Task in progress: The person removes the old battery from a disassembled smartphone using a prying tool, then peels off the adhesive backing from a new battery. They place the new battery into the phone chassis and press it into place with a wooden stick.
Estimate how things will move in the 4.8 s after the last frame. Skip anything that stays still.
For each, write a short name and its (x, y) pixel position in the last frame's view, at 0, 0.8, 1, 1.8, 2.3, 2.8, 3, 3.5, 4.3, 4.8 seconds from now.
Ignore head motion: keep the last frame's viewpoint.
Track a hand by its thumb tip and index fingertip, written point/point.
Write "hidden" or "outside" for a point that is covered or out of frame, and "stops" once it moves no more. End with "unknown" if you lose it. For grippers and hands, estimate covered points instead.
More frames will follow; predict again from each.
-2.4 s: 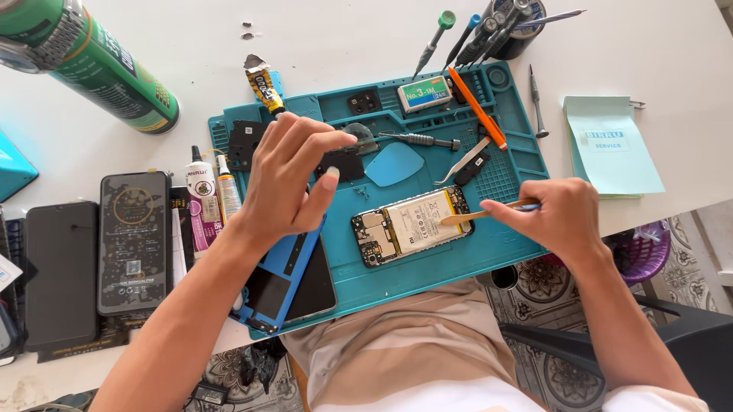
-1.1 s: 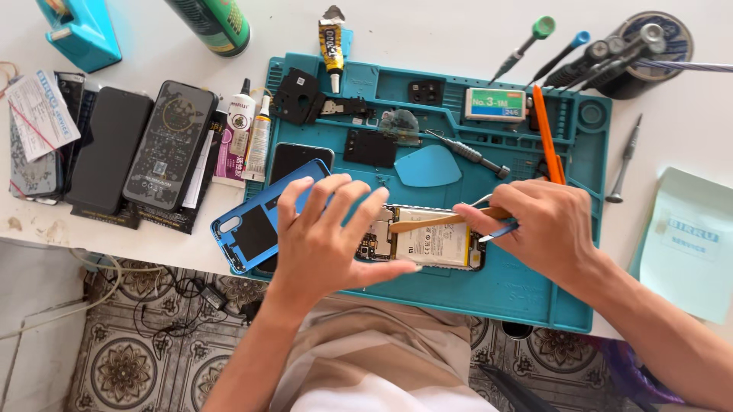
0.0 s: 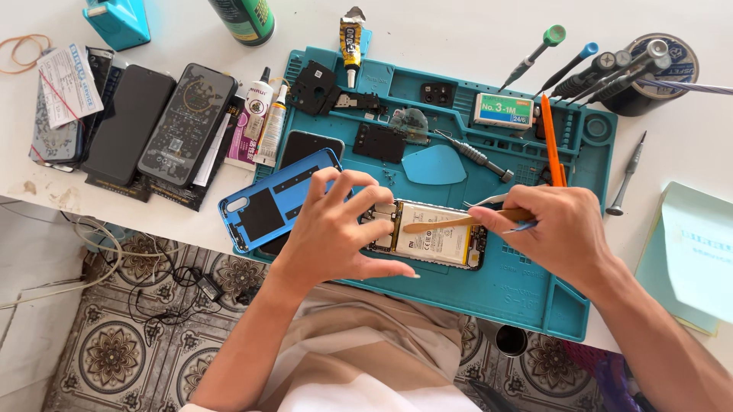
wooden toothbrush: (458, 222) (447, 241) (456, 226) (462, 184) (421, 189) (494, 142) (487, 143) (490, 161) (509, 132) (567, 107)
flat blue plastic pry card: (434, 165) (434, 165) (434, 165) (434, 165) (434, 160) (509, 137) (508, 139) stops
gray precision screwdriver with ribbed grip: (474, 156) (474, 156) (474, 156) (474, 156) (467, 146) (461, 175) (461, 175) (461, 175) (500, 166) (557, 167)
thin blue-handled pry tool: (521, 227) (503, 243) (520, 224) (477, 205) (454, 196) (548, 168) (540, 163) (563, 180) (536, 186) (584, 162)
left hand: (414, 277)/(377, 231) (396, 219)/(375, 177) (385, 207)/(365, 165) (386, 192)/(359, 148) (360, 174)/(360, 165) (401, 268)/(379, 203) (396, 275)/(382, 211) (395, 244)/(379, 206) (348, 185)/(351, 187) (359, 192)/(353, 191)
right hand: (474, 223)/(509, 225) (466, 232)/(502, 234) (473, 224)/(508, 225) (472, 214)/(500, 181) (455, 187)/(453, 155) (520, 143)/(528, 151) (517, 150)/(529, 145) (516, 178)/(541, 179) (517, 182)/(535, 175) (585, 136)/(614, 157)

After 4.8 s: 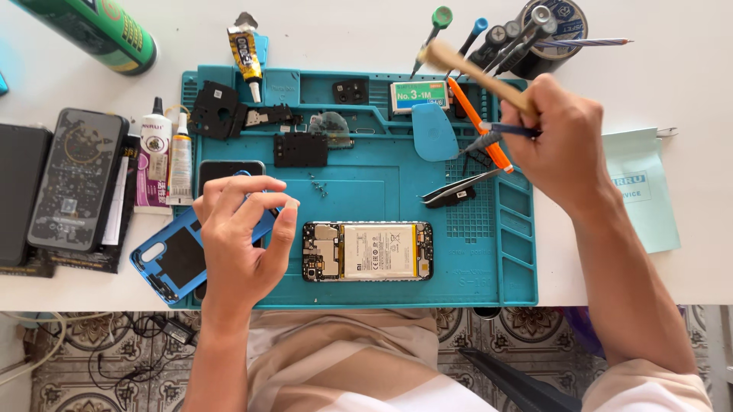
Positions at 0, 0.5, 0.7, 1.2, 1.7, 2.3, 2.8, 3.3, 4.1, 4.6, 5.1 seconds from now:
wooden toothbrush: (483, 79) (512, 72) (526, 68) (446, 127) (472, 81) (447, 103) (441, 109) (440, 111) (437, 112) (430, 115) (425, 117)
gray precision screwdriver with ribbed grip: (483, 142) (480, 147) (446, 157) (385, 192) (405, 166) (411, 155) stops
thin blue-handled pry tool: (510, 129) (504, 137) (509, 149) (464, 187) (484, 159) (464, 164) (464, 167) (465, 168) (462, 169) (458, 170) (454, 172)
left hand: (296, 208)/(291, 208) (334, 239)/(311, 218) (344, 245)/(319, 217) (360, 268)/(341, 204) (360, 262)/(335, 195) (357, 232)/(301, 176) (354, 233)/(308, 182) (352, 233)/(312, 188) (350, 227)/(323, 182) (342, 219)/(309, 188) (344, 222)/(315, 185)
right hand: (506, 104)/(535, 120) (476, 124)/(521, 142) (468, 140)/(494, 148) (422, 189)/(455, 186) (440, 157)/(471, 162) (441, 156)/(474, 165) (440, 157)/(460, 163) (441, 157)/(465, 162) (440, 159)/(461, 160) (440, 166)/(455, 158) (441, 167)/(451, 156)

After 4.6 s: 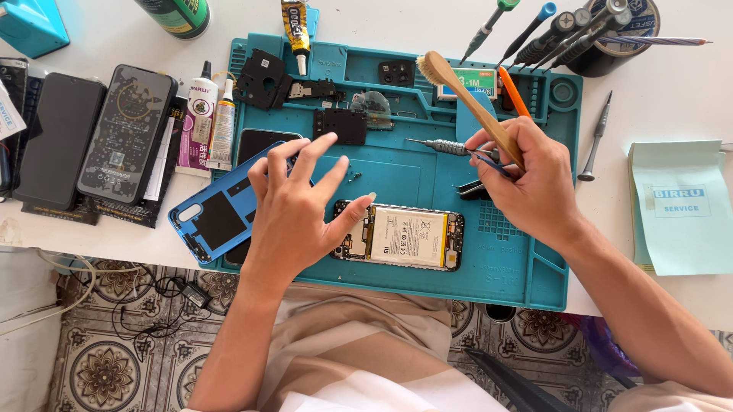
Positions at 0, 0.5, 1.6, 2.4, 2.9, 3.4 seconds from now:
wooden toothbrush: (472, 105) (466, 108) (424, 206) (450, 235) (433, 193) (427, 199)
gray precision screwdriver with ribbed grip: (451, 147) (451, 149) (443, 169) stops
left hand: (370, 202)/(341, 168) (372, 205)/(347, 165) (335, 185)/(337, 147) (355, 200)/(353, 187) (367, 215)/(355, 195) (400, 304)/(377, 229)
right hand: (476, 159)/(493, 152) (476, 160)/(488, 150) (448, 217)/(489, 201) (464, 235)/(514, 221) (454, 208)/(506, 207) (455, 214)/(496, 208)

